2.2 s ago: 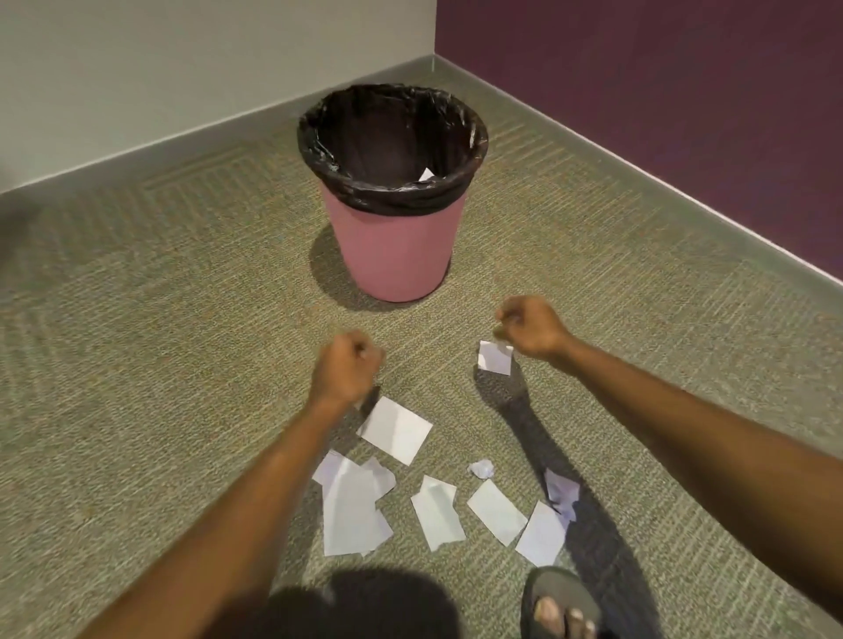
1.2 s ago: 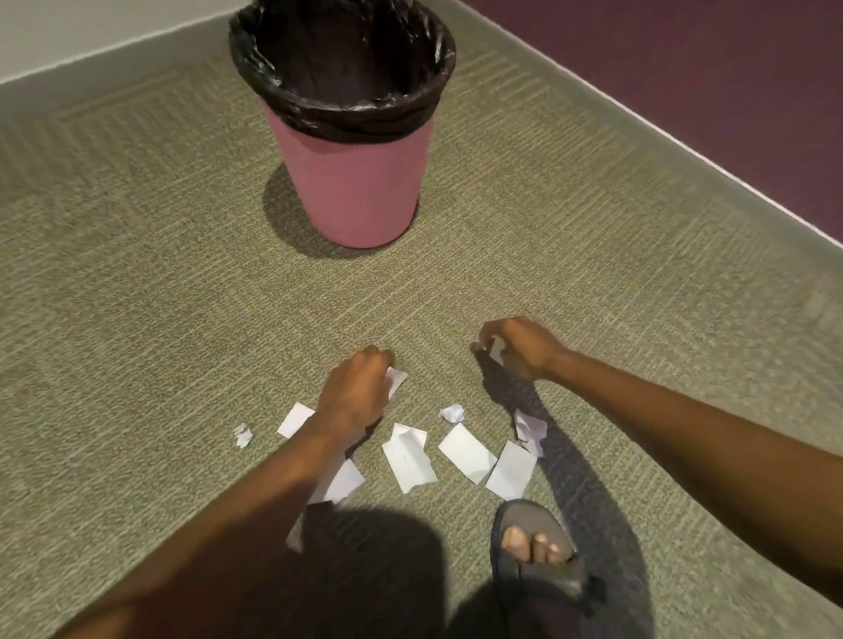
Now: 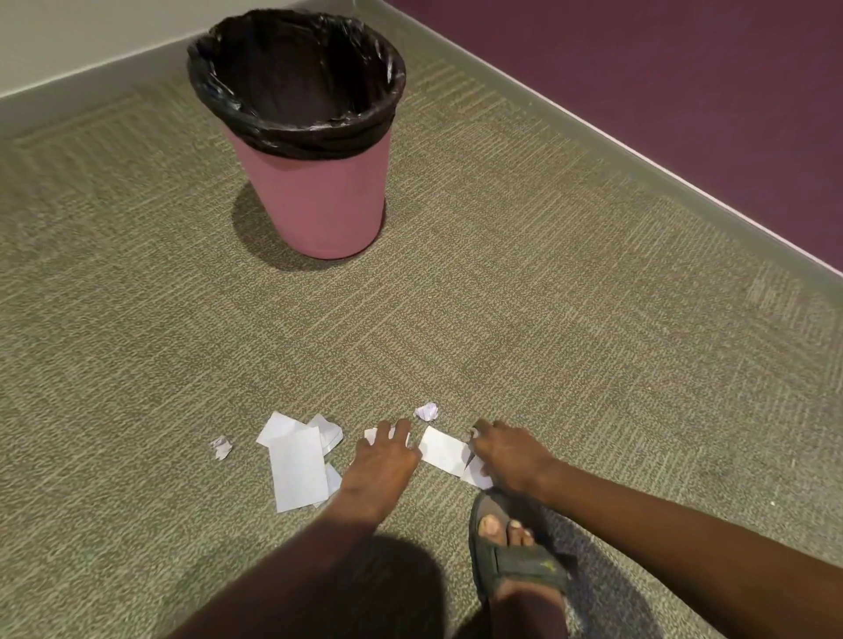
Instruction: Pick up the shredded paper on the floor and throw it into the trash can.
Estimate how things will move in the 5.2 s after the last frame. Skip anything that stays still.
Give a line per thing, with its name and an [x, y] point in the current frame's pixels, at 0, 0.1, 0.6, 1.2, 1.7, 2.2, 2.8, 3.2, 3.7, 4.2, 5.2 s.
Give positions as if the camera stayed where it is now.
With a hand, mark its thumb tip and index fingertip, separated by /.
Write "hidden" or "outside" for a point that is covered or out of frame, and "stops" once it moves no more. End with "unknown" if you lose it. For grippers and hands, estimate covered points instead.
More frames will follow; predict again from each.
wide rectangular paper piece: hidden hidden hidden hidden hidden [383, 409] [219, 32] hidden hidden hidden hidden
rectangular paper piece: [478, 472] [477, 470] [465, 425] [454, 420] [451, 425] [452, 363] [351, 73] hidden hidden hidden hidden
long paper slip: [444, 451] [444, 451] [429, 425] [413, 410] [409, 400] [409, 400] [409, 400] [409, 400] [409, 400] [409, 400] [417, 404]
torn paper slip: [383, 440] [383, 440] [386, 445] [383, 439] [375, 426] [405, 395] [280, 65] [260, 97] hidden hidden hidden
small square paper piece: [349, 401] [349, 401] [349, 401] [349, 401] [349, 401] [349, 401] [349, 401] [349, 401] [349, 401] [384, 416] [411, 427]
left hand: [389, 461]/[404, 448] [389, 459]/[402, 448] [387, 461]/[405, 443] [385, 462]/[399, 452] [392, 456]/[404, 439] [381, 401]/[387, 388] [266, 62]/[264, 41] [298, 41]/outside [236, 171]/[234, 166] [426, 446]/[422, 381] [396, 427]/[397, 413]
right hand: [488, 469]/[478, 446] [487, 463]/[473, 444] [466, 425]/[457, 408] [421, 403]/[450, 419] [425, 421]/[441, 413] [450, 360]/[443, 348] [347, 67]/[341, 45] outside/[297, 27] [346, 59]/[311, 22] [489, 369]/[489, 367] [445, 405]/[439, 408]

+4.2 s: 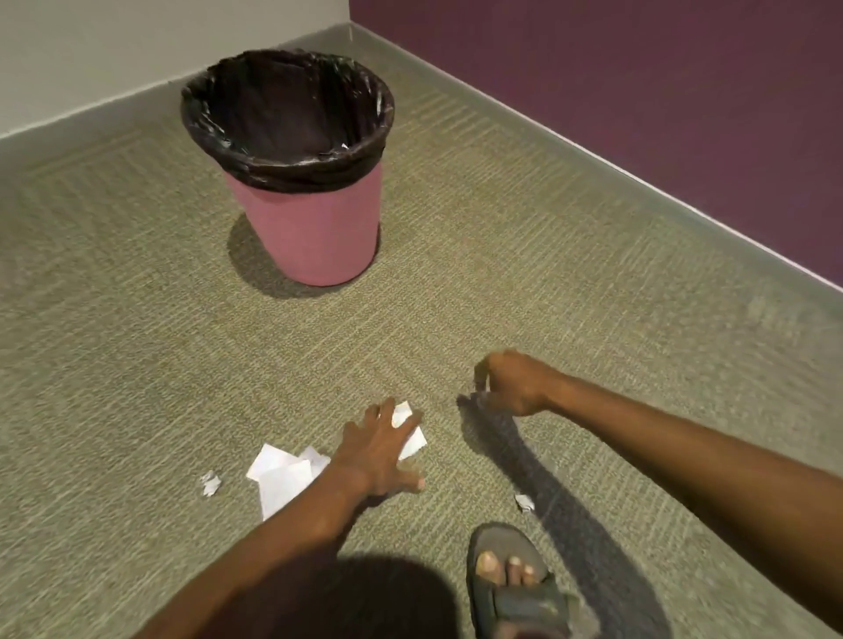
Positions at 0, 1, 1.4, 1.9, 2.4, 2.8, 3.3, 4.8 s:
long paper slip: [410, 431] [412, 434] [354, 436] [241, 323] [274, 117] hidden hidden hidden
small square paper piece: [377, 450] [407, 458] [351, 414] [271, 350] [296, 442] [296, 442] [296, 442] [279, 433]
large paper sheet: [285, 486] [285, 486] [285, 486] [285, 486] [285, 486] [285, 486] [285, 486] [316, 419]
small crumpled paper scrap: [211, 484] [211, 484] [211, 484] [211, 484] [211, 484] [211, 484] hidden [278, 486]
tiny paper scrap: [524, 503] hidden hidden [348, 334] hidden hidden hidden hidden
left hand: [421, 480]/[417, 410] [390, 459]/[391, 444] [331, 441]/[340, 441] [250, 321]/[250, 327] [280, 82]/[231, 36] [194, 262]/[184, 245] [284, 539]/[246, 443] [298, 490]/[283, 455]
right hand: [483, 398]/[484, 396] [439, 437]/[433, 439] [413, 445]/[389, 426] [349, 326]/[344, 321] [323, 68]/[312, 69] [330, 317]/[324, 320] [305, 507]/[284, 438] [335, 393]/[326, 395]

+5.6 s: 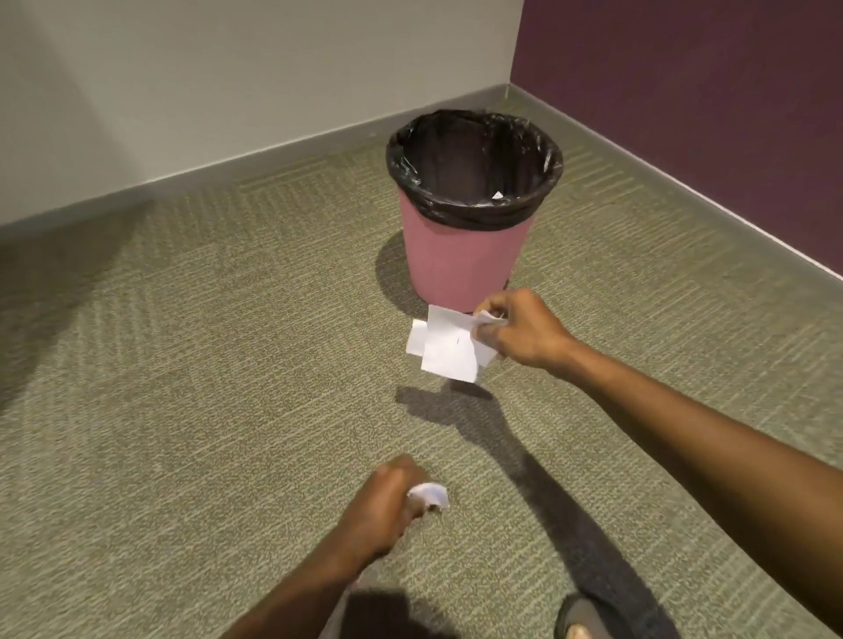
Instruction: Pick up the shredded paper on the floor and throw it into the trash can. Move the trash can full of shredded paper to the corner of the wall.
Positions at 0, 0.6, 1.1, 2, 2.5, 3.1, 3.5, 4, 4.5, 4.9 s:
pink trash can with black liner: [470, 209] [470, 209] [470, 209] [470, 209] [470, 209] [470, 209] [469, 202] outside outside outside
small square paper piece: [418, 337] [484, 141] hidden hidden hidden hidden hidden hidden hidden hidden
large paper sheet: [450, 344] [511, 147] hidden hidden hidden hidden hidden hidden hidden hidden
small square paper piece: [429, 495] [453, 132] hidden hidden hidden hidden hidden hidden hidden hidden
left hand: [433, 491]/[437, 485] [447, 165]/[440, 146] [454, 170]/[440, 132] [448, 165]/[440, 144] [415, 96]/[405, 101] [392, 137]/[385, 156] [386, 141]/[387, 152] outside outside outside
right hand: [479, 330]/[475, 330] [538, 162]/[536, 147] [521, 152]/[525, 153] [542, 170]/[536, 152] [584, 95]/[581, 100] [548, 150]/[558, 164] [559, 150]/[564, 164] outside outside outside

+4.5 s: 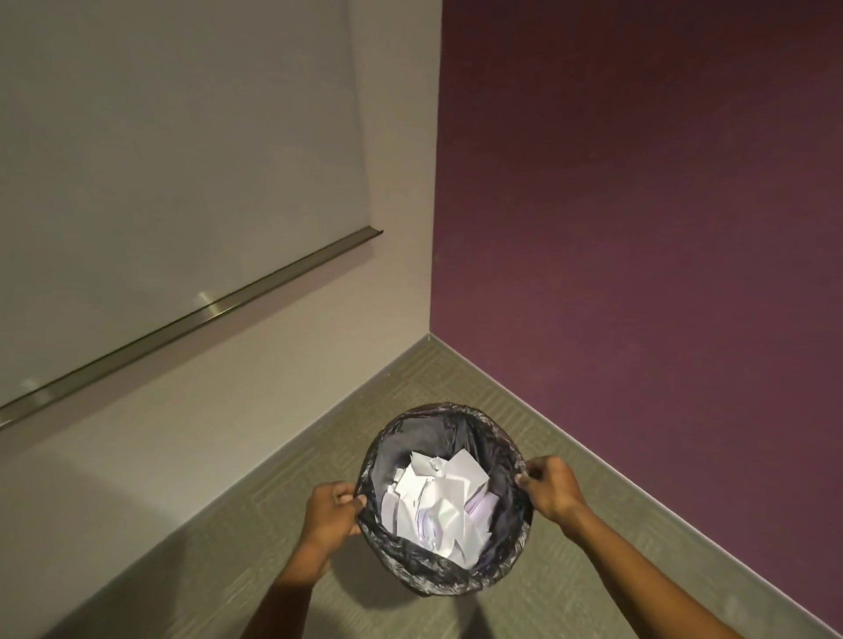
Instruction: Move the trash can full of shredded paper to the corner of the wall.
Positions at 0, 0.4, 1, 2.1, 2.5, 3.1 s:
pink trash can with black liner: [444, 499] [451, 466] [464, 392] [457, 338] [445, 371] [436, 380]
left hand: [361, 501]/[370, 501] [366, 465]/[376, 463] [400, 379]/[409, 383] [416, 316]/[419, 317] [417, 357]/[414, 364] [411, 371]/[407, 373]
right hand: [519, 476]/[519, 487] [531, 446]/[531, 451] [542, 370]/[543, 380] [504, 311]/[502, 310] [483, 350]/[484, 352] [471, 366]/[471, 369]

